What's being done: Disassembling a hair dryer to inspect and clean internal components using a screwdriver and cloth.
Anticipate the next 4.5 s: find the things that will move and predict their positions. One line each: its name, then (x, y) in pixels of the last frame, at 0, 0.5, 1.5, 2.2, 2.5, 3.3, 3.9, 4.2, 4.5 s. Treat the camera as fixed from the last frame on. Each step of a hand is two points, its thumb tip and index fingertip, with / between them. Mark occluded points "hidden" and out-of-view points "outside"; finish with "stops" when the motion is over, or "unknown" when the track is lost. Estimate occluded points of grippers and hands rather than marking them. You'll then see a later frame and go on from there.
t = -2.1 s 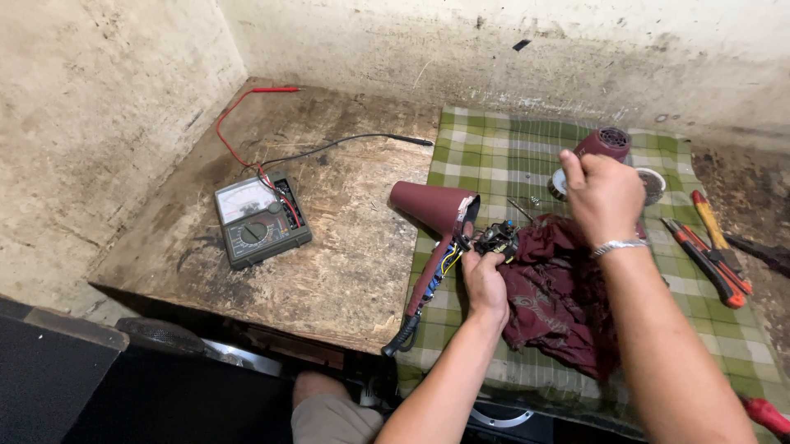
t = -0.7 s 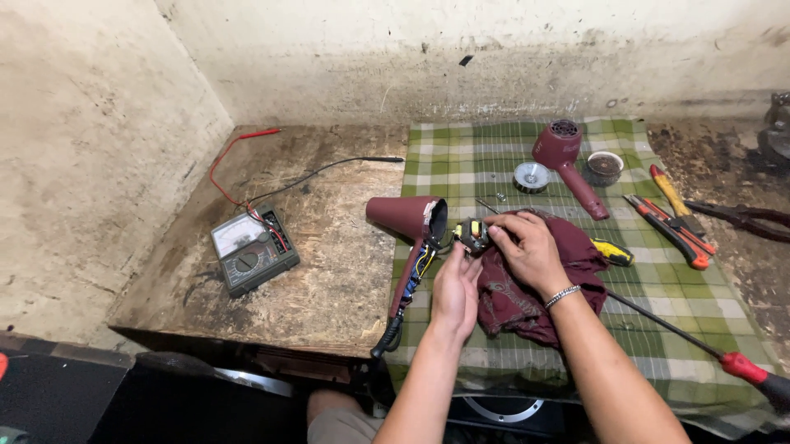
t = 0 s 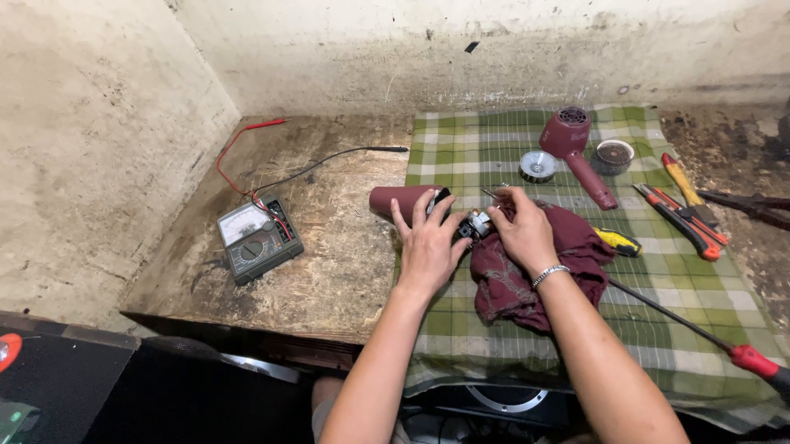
left hand: (467, 241)/(465, 216) (455, 231)/(472, 216) (455, 226)/(461, 211) (465, 221)/(477, 208) (466, 219)/(476, 201) (469, 225)/(472, 212) (462, 222)/(462, 211) (460, 220)/(463, 206) (434, 204)/(426, 178)
right hand: (491, 212)/(495, 194) (478, 231)/(474, 210) (479, 224)/(478, 204) (483, 215)/(479, 201) (478, 216)/(480, 200) (477, 212)/(479, 197) (476, 222)/(474, 196) stops

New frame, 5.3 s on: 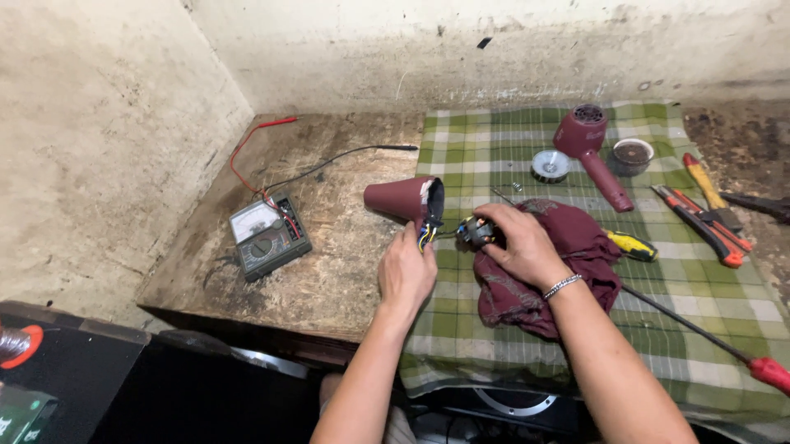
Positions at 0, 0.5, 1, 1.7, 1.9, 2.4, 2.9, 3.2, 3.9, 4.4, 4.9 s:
maroon hair dryer front housing with wired handle: (417, 216) (434, 214) (447, 210) stops
small electric motor: (476, 232) (474, 251) stops
left hand: (429, 249)/(412, 227) (434, 248)/(420, 224) (438, 243)/(431, 223) (440, 244)/(434, 222) (440, 243)/(433, 222) (442, 243)/(436, 223) (442, 244)/(436, 223) (439, 244)/(430, 223) (441, 246)/(432, 224) stops
right hand: (485, 251)/(476, 211) (521, 184)/(514, 169) (493, 182)/(490, 171) (452, 203)/(451, 197) (454, 199)/(454, 193) (456, 199)/(456, 198) (455, 199)/(456, 198) (467, 194)/(464, 189) (458, 212)/(459, 202) (455, 206)/(461, 201) (458, 200)/(455, 196)

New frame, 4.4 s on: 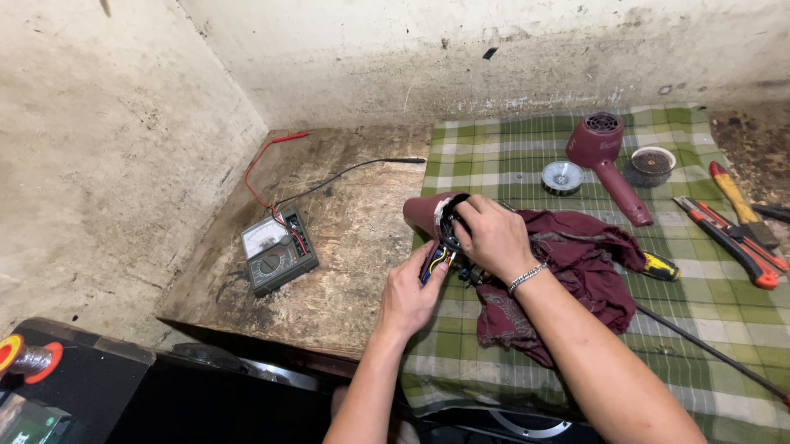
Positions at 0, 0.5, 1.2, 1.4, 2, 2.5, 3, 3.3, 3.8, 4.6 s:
maroon hair dryer front housing with wired handle: (444, 234) (441, 235) (443, 236) (442, 236) (442, 235) (441, 238) (432, 237) (434, 239) (439, 248) (444, 253)
small electric motor: (473, 273) (473, 273) (473, 273) (473, 273) (473, 273) (473, 273) (481, 254) (492, 227) (480, 214) (477, 212)
left hand: (440, 266)/(434, 243) (443, 269)/(435, 248) (444, 264)/(436, 245) (441, 265)/(435, 246) (442, 263)/(434, 245) (439, 263)/(432, 244) (433, 260)/(426, 242) (431, 261)/(427, 243) (441, 271)/(437, 254) (448, 277)/(439, 261)
right hand: (456, 224)/(462, 219) (458, 219)/(454, 215) (450, 224)/(443, 210) (451, 224)/(443, 210) (455, 220)/(441, 210) (488, 253)/(494, 233) (485, 277)/(487, 242) (491, 253)/(481, 195) (483, 239)/(484, 176) (484, 229)/(489, 174)

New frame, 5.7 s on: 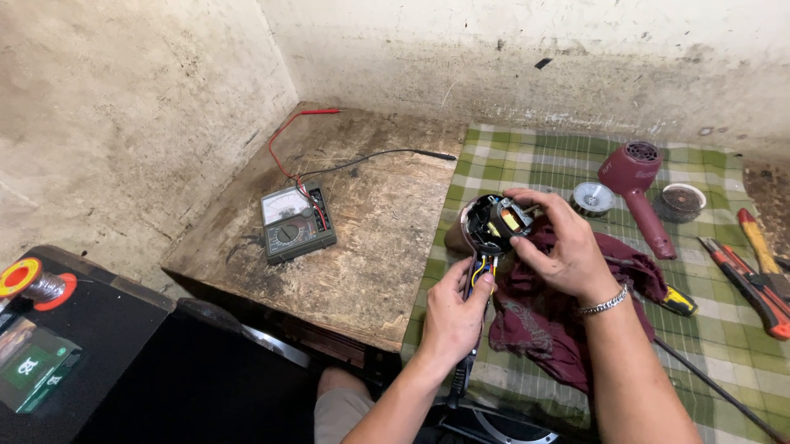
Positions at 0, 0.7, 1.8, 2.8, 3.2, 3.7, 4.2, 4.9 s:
maroon hair dryer front housing with wired handle: (484, 252) (486, 254) (489, 249) (478, 246) (473, 241) (463, 228) (466, 221) (471, 218)
small electric motor: (506, 220) (503, 217) (496, 221) (479, 210) (465, 209) (452, 194) (450, 187) (448, 183)
left hand: (487, 274)/(476, 258) (490, 280)/(480, 263) (494, 274)/(481, 257) (481, 262)/(478, 253) (482, 255)/(477, 250) (465, 204)/(463, 171) (464, 195)/(464, 177) (455, 201)/(462, 179)
right hand: (509, 234)/(515, 197) (505, 232)/(520, 200) (504, 237)/(509, 202) (488, 225)/(479, 189) (478, 219)/(460, 186) (472, 206)/(463, 158) (476, 277)/(474, 218) (489, 266)/(481, 219)

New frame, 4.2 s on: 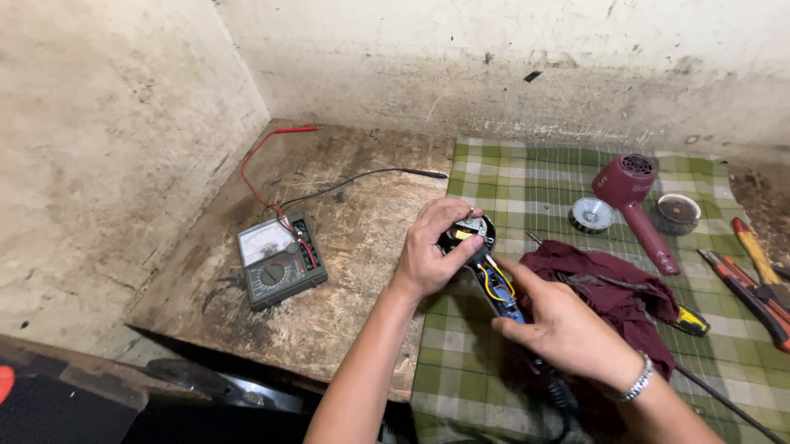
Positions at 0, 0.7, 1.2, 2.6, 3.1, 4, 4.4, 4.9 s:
maroon rag: (592, 302) (592, 302) (592, 302) (729, 293) (737, 303) stops
small screw: hidden hidden hidden hidden hidden (501, 241) (487, 242) (485, 240)
right hand: (496, 325)/(488, 258) (509, 312)/(495, 257) (516, 327)/(497, 261) (761, 295)/(749, 273) (581, 280)/(571, 274) (503, 240)/(497, 240) (492, 242)/(496, 243) (490, 241)/(494, 242)

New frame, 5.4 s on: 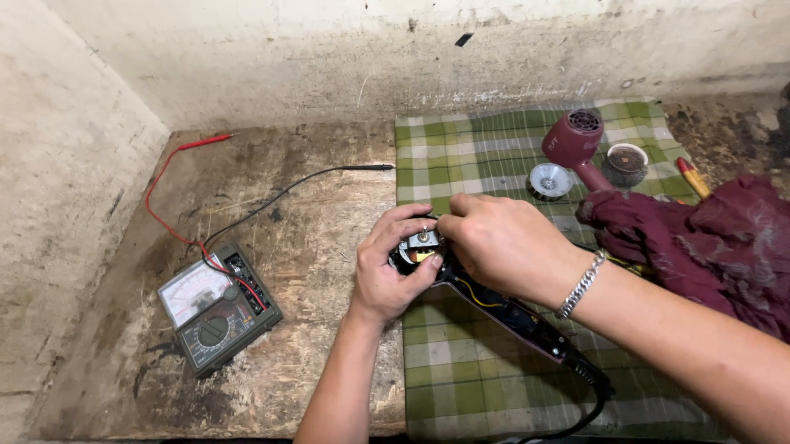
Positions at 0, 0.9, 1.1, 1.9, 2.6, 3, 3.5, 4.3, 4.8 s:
maroon rag: (704, 244) outside (759, 228) stops
yellow and black screwdriver: (630, 265) (630, 265) (617, 257) (543, 200) (522, 209) (522, 201) (520, 201) (465, 244) (470, 229)
right hand: (464, 240)/(457, 242) (757, 222)/(764, 178) (637, 276)/(639, 247) (526, 209)/(552, 147) (507, 218)/(527, 170) (508, 207)/(526, 162) (506, 209)/(525, 163) (443, 234)/(507, 209) (485, 221)/(489, 214)

